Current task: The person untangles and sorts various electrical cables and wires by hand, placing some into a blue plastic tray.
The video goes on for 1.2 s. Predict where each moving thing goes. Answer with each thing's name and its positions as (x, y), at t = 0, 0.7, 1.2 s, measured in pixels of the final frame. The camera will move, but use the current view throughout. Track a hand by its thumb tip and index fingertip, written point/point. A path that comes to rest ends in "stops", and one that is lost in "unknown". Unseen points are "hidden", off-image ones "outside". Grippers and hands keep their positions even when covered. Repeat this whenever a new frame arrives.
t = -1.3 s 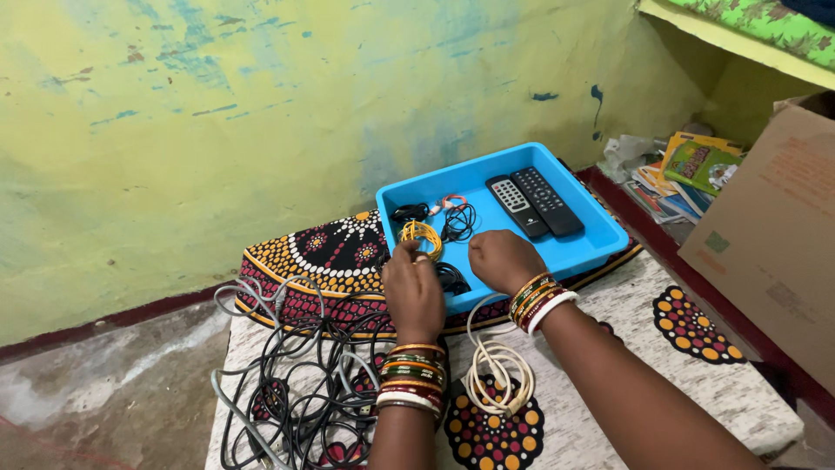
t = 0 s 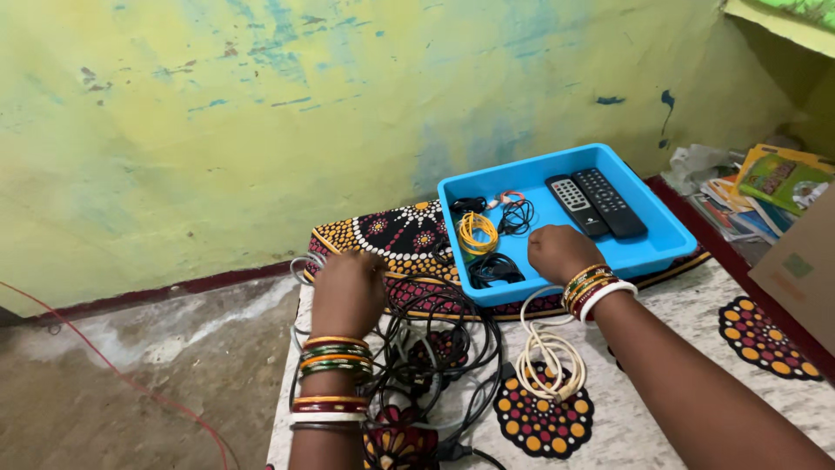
long black power cable: (417, 333) (508, 233) (417, 245)
left hand: (377, 271)/(378, 273) (412, 176)/(405, 183) (218, 199)/(220, 205)
right hand: (534, 246)/(535, 257) (528, 201)/(495, 215) (624, 224)/(613, 238)

